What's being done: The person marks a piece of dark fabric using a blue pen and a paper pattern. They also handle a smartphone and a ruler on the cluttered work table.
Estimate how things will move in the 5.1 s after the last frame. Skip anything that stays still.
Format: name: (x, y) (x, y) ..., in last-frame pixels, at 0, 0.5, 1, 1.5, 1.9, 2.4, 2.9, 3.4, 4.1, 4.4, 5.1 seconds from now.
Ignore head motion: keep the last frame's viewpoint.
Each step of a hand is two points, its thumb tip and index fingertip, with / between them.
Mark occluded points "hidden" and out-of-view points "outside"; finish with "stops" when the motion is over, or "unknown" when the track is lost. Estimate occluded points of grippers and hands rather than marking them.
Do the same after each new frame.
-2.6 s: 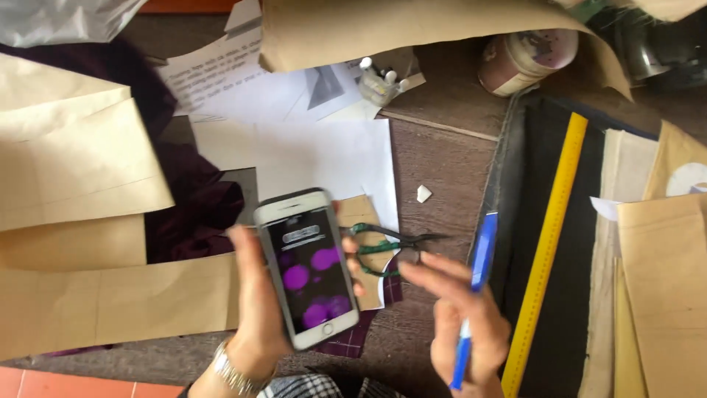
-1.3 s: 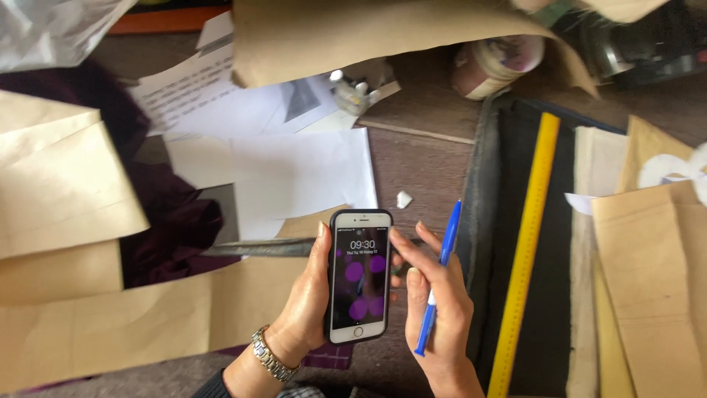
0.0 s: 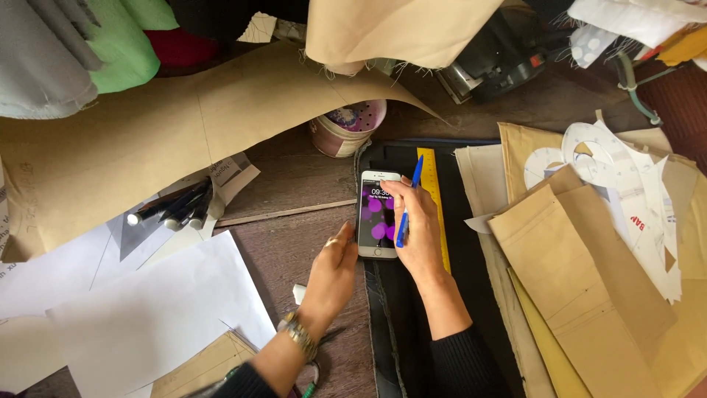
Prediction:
blue pen: (409, 203) (430, 205) (414, 211) (415, 211) (413, 379) outside outside outside outside outside outside
left hand: (354, 245)/(349, 225) (293, 349)/(297, 321) unknown
right hand: (395, 196)/(382, 185) (415, 201)/(405, 190) (398, 206)/(386, 199) (396, 210)/(386, 196) (402, 371)/(389, 347) outside outside outside outside outside outside

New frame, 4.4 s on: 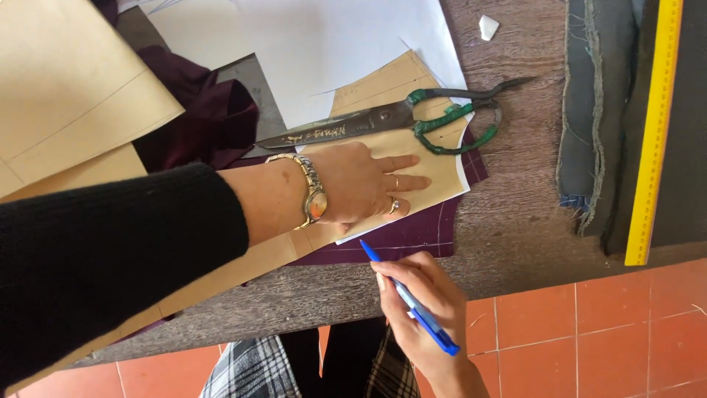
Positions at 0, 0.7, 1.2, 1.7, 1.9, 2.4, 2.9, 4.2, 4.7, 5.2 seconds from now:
blue pen: (409, 297) (375, 294) (375, 291) (377, 289) (380, 288) (377, 289) (379, 287) (407, 278) (410, 278) (435, 268)
left hand: (347, 228)/(410, 211) (344, 232)/(414, 208) (342, 233)/(413, 208) (342, 229)/(413, 209) (343, 232)/(414, 209) (345, 229)/(414, 208) (344, 229)/(414, 209) (356, 217)/(412, 207) (370, 208)/(413, 210) (371, 197)/(419, 201)
right hand: (380, 279)/(373, 267) (356, 280)/(348, 266) (356, 279)/(348, 265) (357, 273)/(349, 261) (360, 274)/(352, 261) (358, 274)/(351, 263) (359, 274)/(351, 260) (388, 263)/(379, 251) (390, 261)/(383, 249) (418, 251)/(407, 241)

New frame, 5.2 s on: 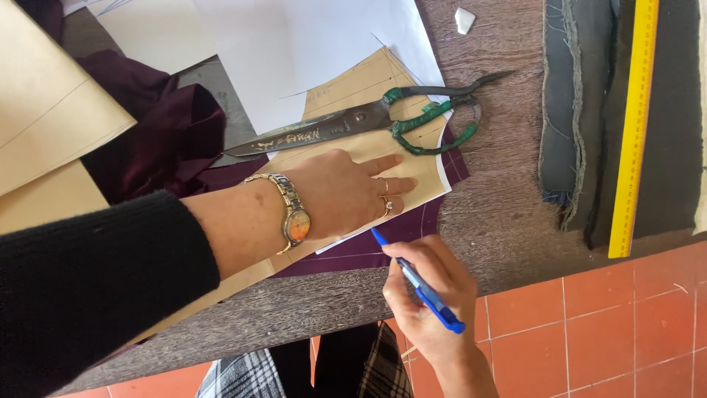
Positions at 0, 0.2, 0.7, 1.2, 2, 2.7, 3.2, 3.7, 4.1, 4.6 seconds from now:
blue pen: (416, 280) (423, 277) (435, 270) (445, 268) (494, 251) (490, 248) (488, 248) (494, 246) (494, 239) (501, 244)
left hand: (350, 204)/(400, 205) (354, 207)/(397, 213) (362, 204)/(409, 208) (363, 206)/(410, 207) (368, 204)/(415, 196) (380, 203)/(434, 189) (386, 204)/(432, 189) (382, 206)/(431, 190) (392, 199)/(427, 191) (381, 203)/(429, 192)
right hand: (398, 262)/(387, 253) (405, 259)/(394, 248) (415, 249)/(406, 243) (422, 246)/(415, 239) (477, 230)/(472, 219) (472, 229)/(465, 216) (473, 229)/(467, 216) (476, 226)/(472, 215) (476, 221)/(469, 210) (479, 224)/(473, 213)

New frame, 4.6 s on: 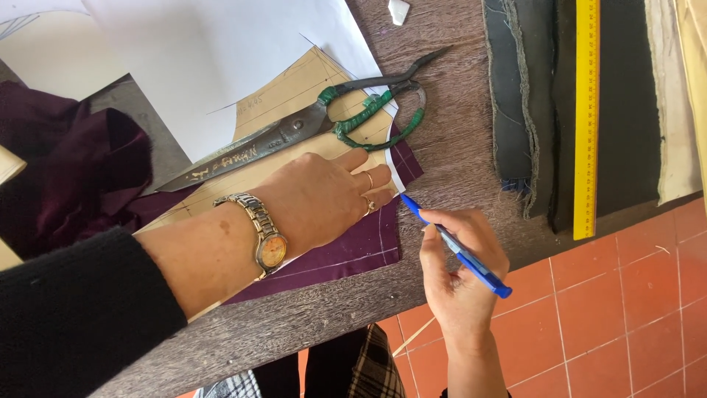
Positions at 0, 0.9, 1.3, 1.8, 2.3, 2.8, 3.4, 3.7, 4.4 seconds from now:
blue pen: (455, 245) (440, 251) (434, 255) (432, 257) (435, 259) (428, 261) (421, 264) (418, 266) (405, 276)
right hand: (432, 226)/(425, 216) (420, 232)/(411, 222) (420, 240)/(405, 226) (415, 239)/(403, 229) (417, 242)/(405, 231) (407, 241)/(397, 233) (401, 243)/(389, 237) (398, 247)/(386, 239) (387, 256)/(372, 247)

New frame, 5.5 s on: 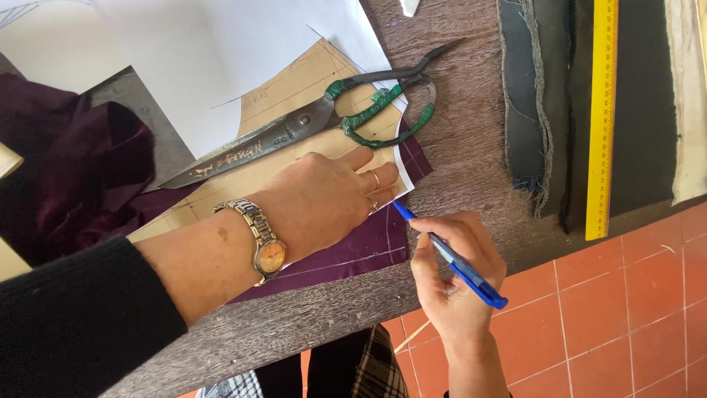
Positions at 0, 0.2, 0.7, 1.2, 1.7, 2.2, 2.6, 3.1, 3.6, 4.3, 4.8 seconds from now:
blue pen: (449, 254) (442, 257) (446, 254) (453, 247) (488, 229) (514, 157) (441, 68) (418, 57) (419, 58) (686, 105) (670, 116)
large green-handled scissors: (315, 116) (315, 116) (315, 116) (315, 116) (315, 116) (315, 116) (315, 116) (314, 116) (318, 108) (645, 9) (629, 23)
left hand: (348, 204)/(396, 186) (347, 206)/(399, 186) (354, 207)/(396, 186) (345, 204)/(382, 190) (335, 225)/(390, 189) (317, 227)/(373, 191) (328, 218)/(363, 171) (357, 204)/(357, 150) (357, 207)/(359, 149) (343, 198)/(350, 148) (351, 209)/(354, 149)
right hand: (427, 236)/(417, 225) (417, 238)/(407, 231) (423, 236)/(413, 227) (429, 227)/(420, 222) (459, 210)/(449, 199) (491, 157)/(472, 138) (430, 93)/(413, 63) (429, 84)/(400, 62) (419, 80)/(411, 68) (647, 112)/(670, 102) (636, 125)/(656, 106)

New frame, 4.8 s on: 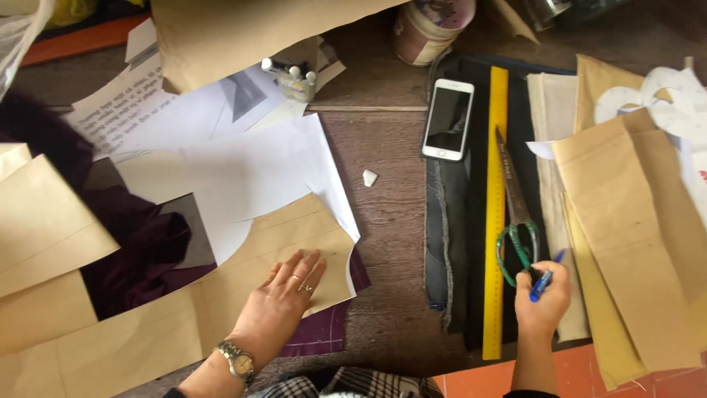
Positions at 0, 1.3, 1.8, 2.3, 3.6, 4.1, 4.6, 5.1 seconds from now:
blue pen: (547, 276) (347, 202) (342, 201) (342, 203) (332, 175) (312, 180) (326, 171) (322, 173)
left hand: (313, 303)/(322, 262) (304, 272)/(338, 237) (309, 270)/(337, 237) (304, 268)/(336, 237) (309, 267)/(338, 237) stops
right hand: (527, 277)/(538, 267) (331, 200)/(324, 195) (324, 200)/(321, 196) (325, 200)/(321, 196) (312, 175)/(314, 185) (293, 181)/(294, 188) (308, 173)/(308, 179) (302, 174)/(305, 182)

